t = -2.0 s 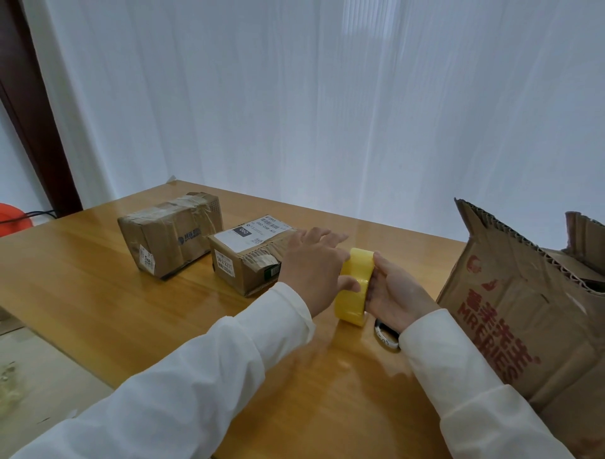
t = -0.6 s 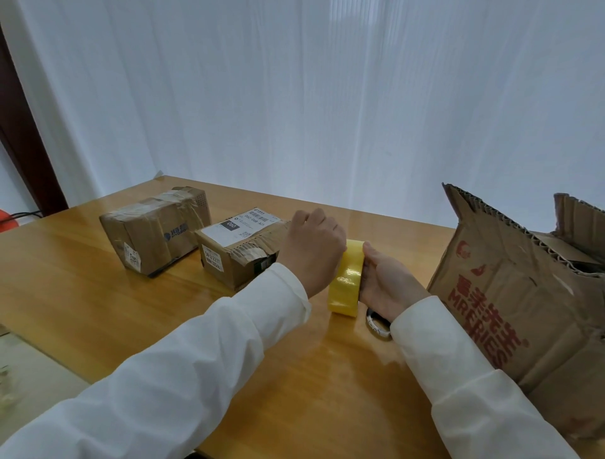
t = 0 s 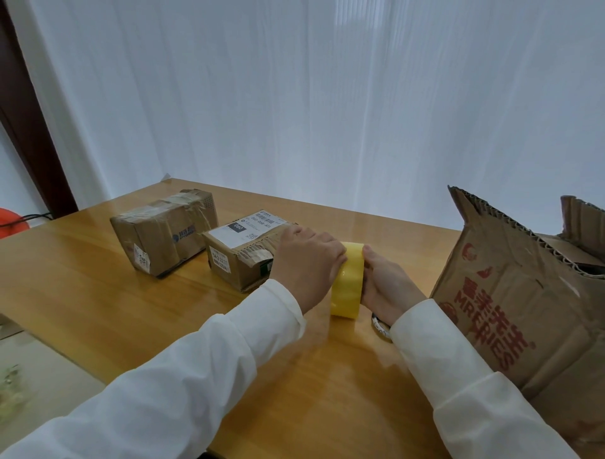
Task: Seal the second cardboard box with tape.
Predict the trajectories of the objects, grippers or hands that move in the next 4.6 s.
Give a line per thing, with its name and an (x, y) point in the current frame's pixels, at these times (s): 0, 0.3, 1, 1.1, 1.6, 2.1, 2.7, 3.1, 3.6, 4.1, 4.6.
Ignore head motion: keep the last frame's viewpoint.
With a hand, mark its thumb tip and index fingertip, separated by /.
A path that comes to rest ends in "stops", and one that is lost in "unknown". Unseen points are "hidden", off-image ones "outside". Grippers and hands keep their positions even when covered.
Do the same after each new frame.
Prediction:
yellow tape roll: (347, 280) (345, 280) (339, 279) (338, 280) (339, 283) (338, 282) (331, 283) (331, 283) (314, 305) (308, 301) (311, 307)
black-handled scissors: (380, 326) (380, 326) (380, 326) (380, 326) (380, 326) (380, 326) (380, 326) (380, 326) (380, 326) (380, 326) (374, 307)
left hand: (345, 255)/(339, 256) (337, 250)/(325, 262) (337, 240)/(329, 232) (336, 239)/(330, 238) (328, 237)/(322, 240) (332, 238)/(317, 248) (316, 232)/(307, 234) (323, 240)/(315, 246) (329, 216)/(314, 219) (293, 205)/(283, 206) (301, 213)/(295, 213)
right hand: (363, 247)/(342, 256) (359, 248)/(339, 258) (330, 270)/(323, 260) (330, 270)/(324, 259) (332, 274)/(324, 265) (327, 269)/(321, 264) (312, 271)/(314, 268) (314, 272)/(314, 267) (315, 255)/(296, 284) (289, 268)/(289, 294) (384, 292)/(406, 303)

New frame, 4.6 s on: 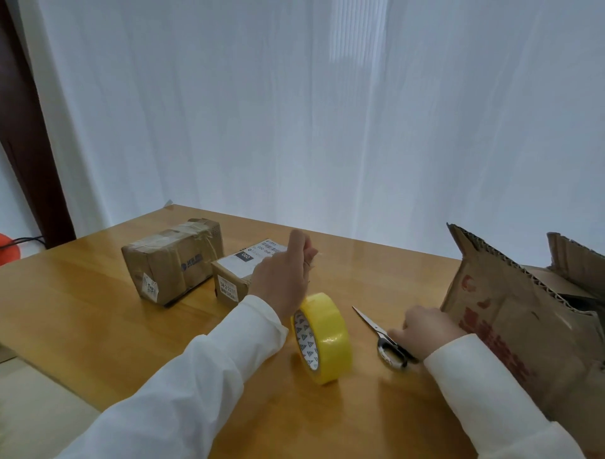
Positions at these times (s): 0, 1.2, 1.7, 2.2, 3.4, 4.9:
yellow tape roll: (321, 338) (327, 345) (321, 345) (323, 347) (325, 351) (335, 337)
black-handled scissors: (385, 338) (392, 308) (362, 310) (364, 312) (374, 282) (379, 336)
left hand: (312, 246)/(305, 246) (317, 261)/(316, 266) (316, 258)/(320, 259) (333, 303)/(329, 292) (330, 305)/(330, 296) (347, 356)/(333, 278)
right hand: (389, 321)/(412, 332) (387, 346)/(401, 298) (374, 323)/(392, 305) (381, 315)/(401, 309) (367, 321)/(381, 280) (389, 180)/(395, 172)

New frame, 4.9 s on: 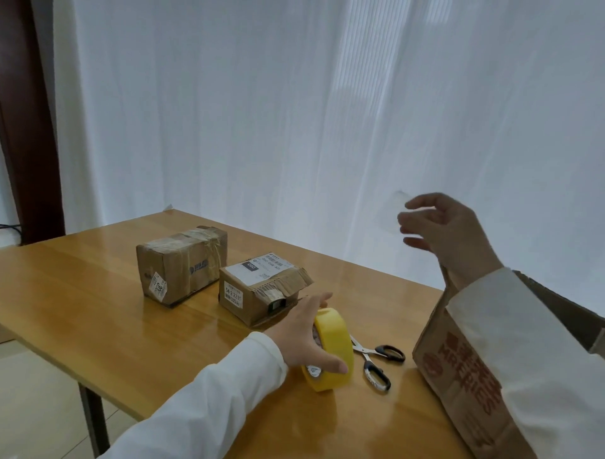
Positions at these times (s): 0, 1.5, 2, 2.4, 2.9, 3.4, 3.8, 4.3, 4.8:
yellow tape roll: (329, 349) (343, 311) stops
small cardboard box with white shipping label: (262, 287) (262, 287) (253, 271) (243, 258) (243, 255) (244, 254) (234, 251) (222, 250) (206, 250)
cut strip of clear tape: (397, 206) (346, 268) (290, 271) (273, 252) (246, 263) (248, 257) (236, 256) (238, 258) (229, 270)
left hand: (345, 363)/(335, 293) (290, 295)/(279, 300) (252, 280)/(254, 287) (261, 274)/(264, 270) (242, 263)/(253, 267) (240, 263)/(254, 265) (236, 262)/(249, 263) (233, 263)/(249, 265) (242, 266)/(251, 268)
right hand: (396, 215)/(402, 209) (347, 273)/(346, 275) (296, 269)/(296, 273) (276, 245)/(277, 250) (246, 257)/(250, 257) (249, 249)/(251, 253) (239, 249)/(240, 250) (239, 241)/(241, 245) (223, 262)/(225, 264)

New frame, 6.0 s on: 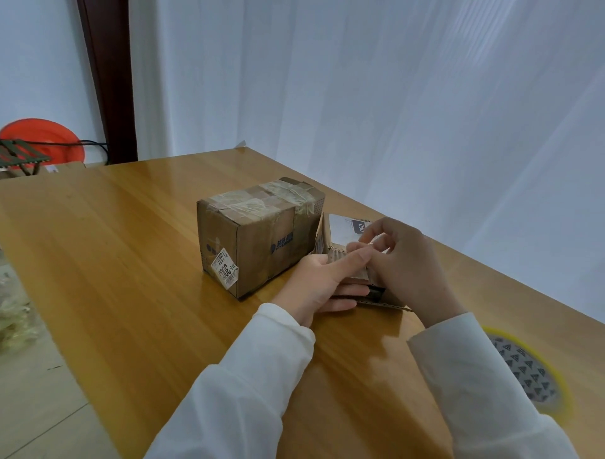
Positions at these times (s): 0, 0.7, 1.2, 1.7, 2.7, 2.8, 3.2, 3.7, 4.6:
small cardboard box with white shipping label: (357, 259) (360, 259) (366, 259) (378, 271) (393, 284) (394, 281) (396, 285) (392, 289) (379, 299)
left hand: (371, 248)/(365, 259) (362, 263)/(374, 267) (346, 249)/(374, 253) (313, 219)/(328, 232) (371, 233)/(371, 237) (384, 238)/(374, 226) (364, 237)/(373, 237) (370, 239)/(377, 242) (350, 222)/(360, 219)
right hand: (347, 242)/(358, 245) (352, 236)/(369, 237) (345, 271)/(337, 241) (381, 223)/(379, 240) (390, 255)/(387, 254) (390, 236)/(397, 252) (386, 233)/(382, 217) (390, 216)/(380, 222) (360, 222)/(355, 229)

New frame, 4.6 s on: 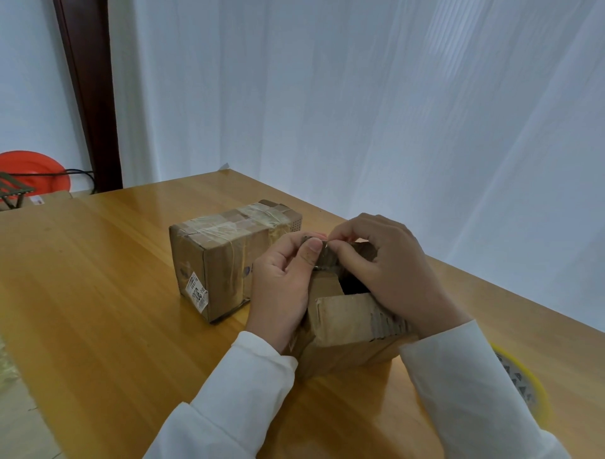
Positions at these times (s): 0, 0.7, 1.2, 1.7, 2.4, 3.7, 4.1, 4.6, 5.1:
yellow tape roll: (518, 386) (518, 386) (518, 386) (518, 386) (600, 442) (588, 429) (558, 445) (491, 416) (506, 423)
small cardboard box with white shipping label: (352, 314) (362, 318) (359, 331) (360, 329) (334, 300) stops
left hand: (317, 241)/(328, 237) (300, 234)/(330, 249) (332, 264)/(339, 271) (320, 257)/(334, 269) (538, 411)/(467, 317) (538, 429)/(507, 390) outside/(515, 344) (463, 375)/(445, 349) (491, 404)/(450, 352)
right hand: (328, 240)/(324, 247) (373, 233)/(363, 216) (353, 244)/(351, 245) (347, 244)/(362, 201) (575, 379)/(555, 387) (570, 395)/(511, 374) (521, 427)/(507, 444) (516, 387)/(487, 385) (502, 410)/(476, 370)

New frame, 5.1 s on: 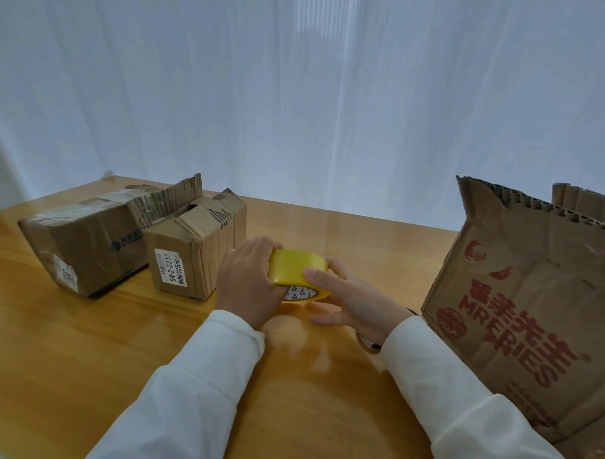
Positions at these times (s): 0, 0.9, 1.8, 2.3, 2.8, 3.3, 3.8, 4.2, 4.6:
yellow tape roll: (299, 275) (305, 276) (302, 276) (303, 276) (337, 276) stops
left hand: (303, 273)/(278, 252) (323, 298)/(301, 256) (317, 285)/(290, 249) (309, 266)/(295, 232) (317, 274)/(311, 251) (326, 291)/(306, 254) (327, 291)/(301, 277) (326, 283)/(311, 253) (329, 289)/(305, 267)
right hand: (301, 271)/(305, 261) (321, 279)/(309, 266) (314, 275)/(311, 262) (320, 279)/(314, 272) (305, 264)/(315, 257) (319, 263)/(321, 260) (318, 267)/(318, 267) (321, 262)/(321, 266) (319, 267)/(321, 278)

